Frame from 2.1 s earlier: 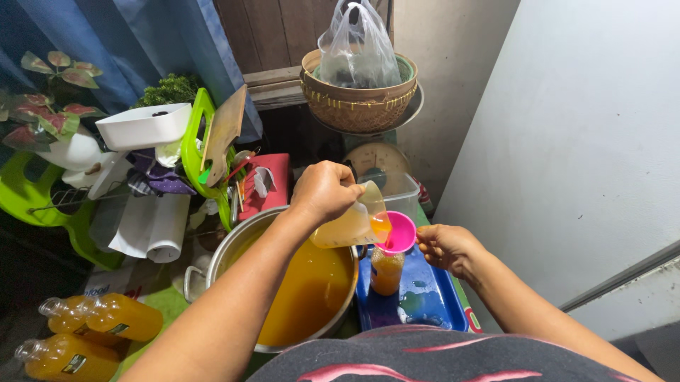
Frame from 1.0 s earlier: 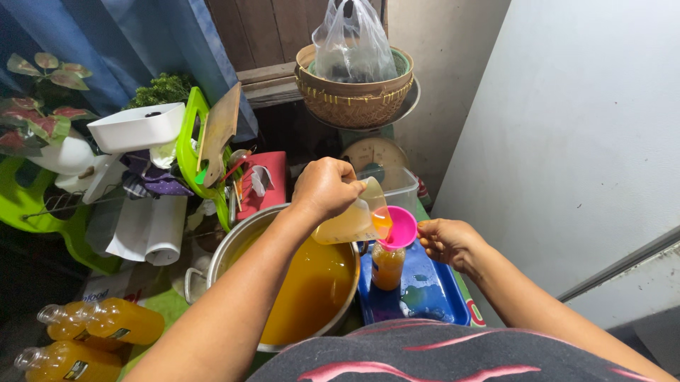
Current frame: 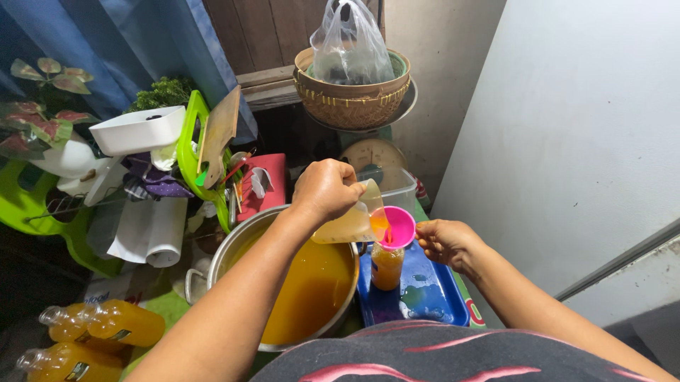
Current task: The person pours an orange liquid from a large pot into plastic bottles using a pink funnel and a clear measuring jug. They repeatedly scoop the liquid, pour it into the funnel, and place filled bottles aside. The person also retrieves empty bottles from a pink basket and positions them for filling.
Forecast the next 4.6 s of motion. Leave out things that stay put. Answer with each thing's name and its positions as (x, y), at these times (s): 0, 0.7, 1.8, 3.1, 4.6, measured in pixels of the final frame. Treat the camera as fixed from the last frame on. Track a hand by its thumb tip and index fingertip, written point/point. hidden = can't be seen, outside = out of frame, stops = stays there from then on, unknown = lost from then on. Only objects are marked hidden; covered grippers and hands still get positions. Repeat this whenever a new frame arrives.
clear plastic measuring jug: (351, 216) (350, 218) (350, 216) (353, 216) (308, 293)
left hand: (362, 189)/(352, 188) (363, 190)/(351, 190) (364, 189)/(353, 188) (368, 188)/(358, 188) (298, 313)/(302, 313)
right hand: (419, 228)/(416, 229) (418, 229)/(415, 230) (420, 229)/(417, 229) (422, 230)/(419, 231) (445, 238)/(428, 254)

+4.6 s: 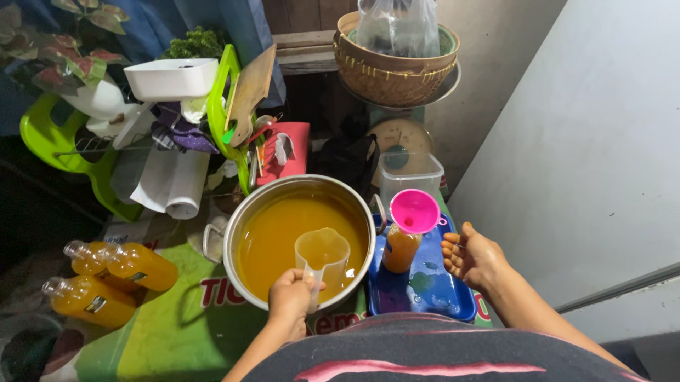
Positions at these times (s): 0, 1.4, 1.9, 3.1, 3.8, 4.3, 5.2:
clear plastic measuring jug: (322, 262) (317, 265) (328, 207) (502, 160) (477, 254) (453, 267) (443, 279)
left hand: (311, 280)/(315, 280) (319, 278)/(310, 285) (325, 218)/(327, 228) (405, 226)/(404, 221) (380, 298)/(374, 284) (383, 293)/(377, 280) (374, 297)/(367, 286)
right hand: (467, 224)/(448, 237) (446, 241)/(438, 241) (481, 202)/(477, 203) (531, 188)/(512, 200) (486, 273)/(476, 277) (467, 293)/(460, 298) (429, 210)/(435, 217)

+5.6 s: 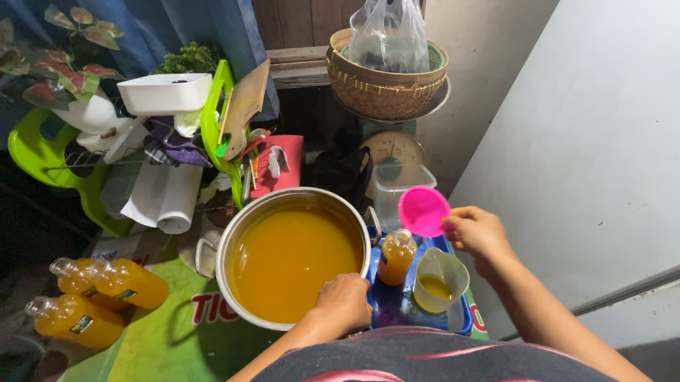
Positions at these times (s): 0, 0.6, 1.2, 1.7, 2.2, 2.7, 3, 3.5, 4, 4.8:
pink funnel: (424, 211) (438, 275) (433, 284) stops
plastic bottle of orange drink: (396, 258) (396, 258) (396, 258) (395, 262) (396, 270) (392, 240) (359, 265) (199, 314) (19, 373) (46, 350)
left hand: (369, 308)/(362, 296) (370, 307)/(365, 299) (374, 305)/(367, 287) (387, 280)/(373, 231) (394, 289)/(378, 240) (422, 258)/(382, 205) (399, 260)/(353, 209) (291, 285)/(235, 239) (147, 324)/(110, 282) (89, 344)/(83, 328)
right hand: (445, 221)/(444, 219) (461, 272)/(465, 269) (408, 248)/(419, 230) (394, 254)/(398, 235) (393, 255)/(403, 238) (387, 227)/(392, 208) (356, 231)/(359, 208) (238, 268)/(242, 239) (95, 308)/(107, 288) (90, 321)/(83, 305)

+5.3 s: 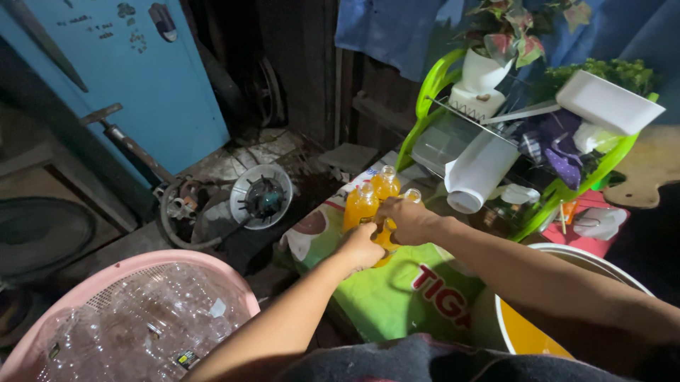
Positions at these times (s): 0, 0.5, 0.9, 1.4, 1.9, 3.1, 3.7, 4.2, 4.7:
plastic bottle of orange drink: (410, 202) (410, 202) (410, 202) (408, 215) (408, 211) (400, 212) stops
left hand: (382, 251)/(379, 227) (390, 257)/(381, 240) (390, 256)/(383, 237) (395, 219)/(398, 191) (396, 223)/(399, 198) outside/(640, 321) outside outside outside
right hand: (394, 240)/(379, 226) (392, 228)/(376, 214) (400, 222)/(385, 197) (408, 203)/(415, 182) (415, 202)/(403, 185) (657, 373)/outside outside outside outside

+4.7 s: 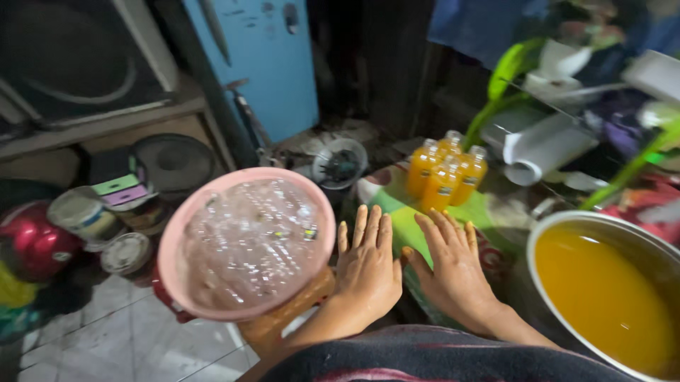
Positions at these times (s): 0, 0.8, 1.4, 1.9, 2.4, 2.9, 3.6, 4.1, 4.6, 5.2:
empty clear plastic bottle: hidden hidden hidden hidden hidden hidden (256, 229) (266, 176) (276, 174) (343, 183)
left hand: (397, 260)/(382, 215) (303, 262)/(287, 215) (296, 253)/(268, 223) (250, 246)/(240, 235) (262, 248)/(257, 242) (256, 250)/(237, 239) (239, 224)/(226, 212) (241, 168)/(261, 175) (257, 174)/(272, 165) (335, 180)/(343, 169)
right hand: (409, 253)/(421, 215) (300, 236)/(307, 206) (286, 235)/(291, 209) (288, 254)/(294, 250) (282, 253)/(287, 245) (282, 242)/(302, 212) (291, 203)/(294, 206) (290, 186)/(263, 192) (297, 199)/(264, 212) (368, 194)/(343, 189)

